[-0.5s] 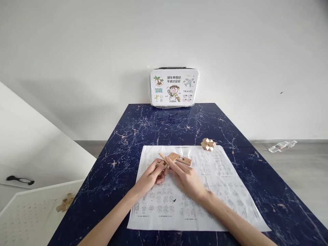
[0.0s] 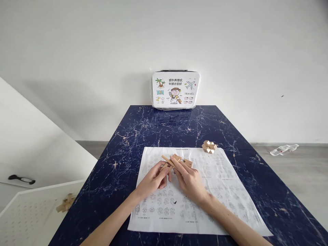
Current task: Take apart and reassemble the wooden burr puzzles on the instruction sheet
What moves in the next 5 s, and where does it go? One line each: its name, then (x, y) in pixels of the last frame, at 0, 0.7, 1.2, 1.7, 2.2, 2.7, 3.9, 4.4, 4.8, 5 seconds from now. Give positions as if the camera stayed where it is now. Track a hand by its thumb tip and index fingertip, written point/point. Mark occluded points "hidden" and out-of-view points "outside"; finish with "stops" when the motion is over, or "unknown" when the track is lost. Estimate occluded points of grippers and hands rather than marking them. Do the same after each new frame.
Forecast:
flat wooden cross puzzle: (175, 160) (175, 161) (175, 160) (175, 159) (176, 159) (174, 161) (170, 174) (171, 181) (168, 178) (167, 177)
flat slotted wooden piece: (168, 161) (169, 159) (168, 159) (167, 160) (169, 160) (168, 164) (178, 162) (174, 173) (167, 172) (165, 174)
left hand: (170, 167)/(172, 172) (170, 167)/(174, 169) (170, 168)/(174, 168) (170, 167)/(172, 172) (161, 162)/(168, 168) (167, 165)/(169, 169) (165, 162)/(167, 169) (168, 164)/(168, 173) (166, 164)/(166, 171) (165, 165)/(168, 169)
right hand: (178, 170)/(170, 156) (179, 168)/(173, 153) (179, 169)/(170, 156) (178, 170)/(168, 157) (177, 166)/(170, 157) (179, 166)/(174, 163) (184, 160)/(179, 162) (179, 167)/(175, 167) (176, 167)/(171, 167) (174, 171)/(172, 170)

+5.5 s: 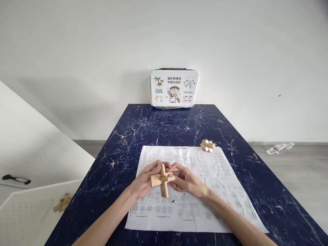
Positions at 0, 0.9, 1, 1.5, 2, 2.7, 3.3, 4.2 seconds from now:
flat wooden cross puzzle: (163, 179) (179, 149) (188, 149) (198, 149) stops
left hand: (163, 165)/(167, 168) (155, 154)/(160, 155) (155, 155)/(160, 155) (157, 157)/(160, 158) stops
right hand: (171, 176)/(169, 176) (183, 158)/(184, 160) (186, 155)/(187, 155) (189, 151)/(189, 155) (170, 168)/(172, 172) stops

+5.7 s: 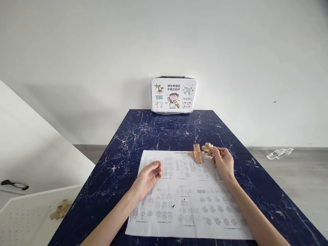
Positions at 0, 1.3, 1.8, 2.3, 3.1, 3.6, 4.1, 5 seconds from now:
chunky wooden burr puzzle: (208, 149) (170, 175) (170, 176) (171, 178) (169, 175) (171, 182) (170, 180) (169, 178)
left hand: (159, 162)/(161, 165) (179, 192)/(174, 166) (177, 187)/(175, 168) (178, 191)/(177, 171) (175, 186)/(174, 169) (178, 196)/(178, 173) (178, 195)/(173, 169) (177, 192)/(172, 170)
right hand: (213, 146)/(214, 151) (179, 174)/(177, 176) (176, 178)/(171, 180) (175, 184)/(170, 182) (174, 178)/(176, 189) (175, 188)/(174, 193) (172, 184)/(172, 182) (173, 182)/(173, 174)

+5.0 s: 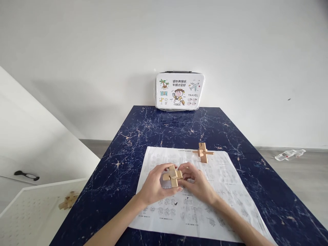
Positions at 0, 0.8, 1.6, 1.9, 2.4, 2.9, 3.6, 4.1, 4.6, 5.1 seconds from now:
chunky wooden burr puzzle: (173, 176) (172, 175) (180, 166) (179, 168) (177, 167) (179, 175) hidden hidden hidden hidden
notched wooden block: hidden hidden (156, 162) (156, 162) (156, 162) (156, 162) (156, 162) (156, 162) (159, 164) (165, 169)
notched wooden block: hidden hidden hidden hidden hidden hidden (151, 150) (151, 158) hidden hidden
left hand: (181, 190)/(176, 168) (180, 188)/(174, 169) (162, 164)/(156, 151) (170, 171)/(171, 167) (173, 171)/(173, 174) (174, 174)/(177, 174) (151, 155)/(149, 157) (151, 161)/(149, 163) (165, 169)/(160, 152) (164, 178)/(166, 153)
right hand: (177, 180)/(177, 172) (178, 181)/(172, 174) (185, 165)/(179, 168) (183, 168)/(178, 170) (179, 173)/(176, 176) (185, 184)/(179, 193) (178, 176)/(182, 181) (181, 172)/(189, 178) (177, 174)/(179, 173) (176, 176)/(172, 171)

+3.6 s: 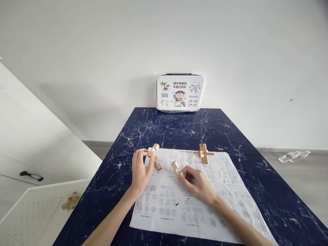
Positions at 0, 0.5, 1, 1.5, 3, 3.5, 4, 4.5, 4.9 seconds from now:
flat wooden cross puzzle: (203, 153) (203, 153) (203, 153) (203, 153) (203, 153) (203, 153) (202, 153) (184, 165) (172, 175)
notched wooden block: (157, 163) (157, 163) (160, 164) (166, 169) (167, 163) (160, 161) (152, 158) (146, 156) (146, 156)
notched wooden block: (153, 150) (153, 158) hidden hidden hidden hidden hidden (143, 157) (143, 157)
notched wooden block: (177, 169) (181, 168) (175, 167) (172, 169) (169, 165) (149, 152) stops
left hand: (153, 155)/(151, 157) (152, 162)/(151, 164) (166, 170)/(162, 153) (165, 179)/(167, 154) (169, 169)/(173, 159) (152, 158)/(151, 151) (160, 162)/(160, 153) (176, 183)/(172, 158) (180, 194)/(176, 163)
right hand: (179, 176)/(183, 181) (182, 173)/(190, 179) (178, 174)/(180, 173) (177, 176)/(173, 171) (178, 172)/(174, 168) (189, 167)/(184, 162) (209, 150)/(209, 154) (192, 162)/(190, 163) (180, 174)/(177, 172)

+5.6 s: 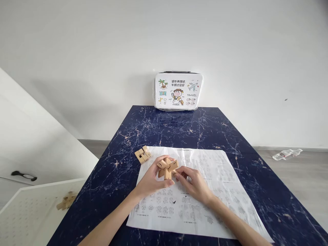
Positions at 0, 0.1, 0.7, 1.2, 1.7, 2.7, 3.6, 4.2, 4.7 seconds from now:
flat slotted wooden piece: hidden hidden hidden (169, 171) (169, 172) (149, 152) (155, 154) stops
left hand: (175, 183)/(171, 158) (175, 184)/(172, 158) (175, 183)/(172, 159) (173, 189)/(166, 153) (174, 192)/(167, 157) (157, 158)/(145, 142) (173, 172)/(173, 180) (168, 167)/(169, 173) (167, 166)/(170, 166)

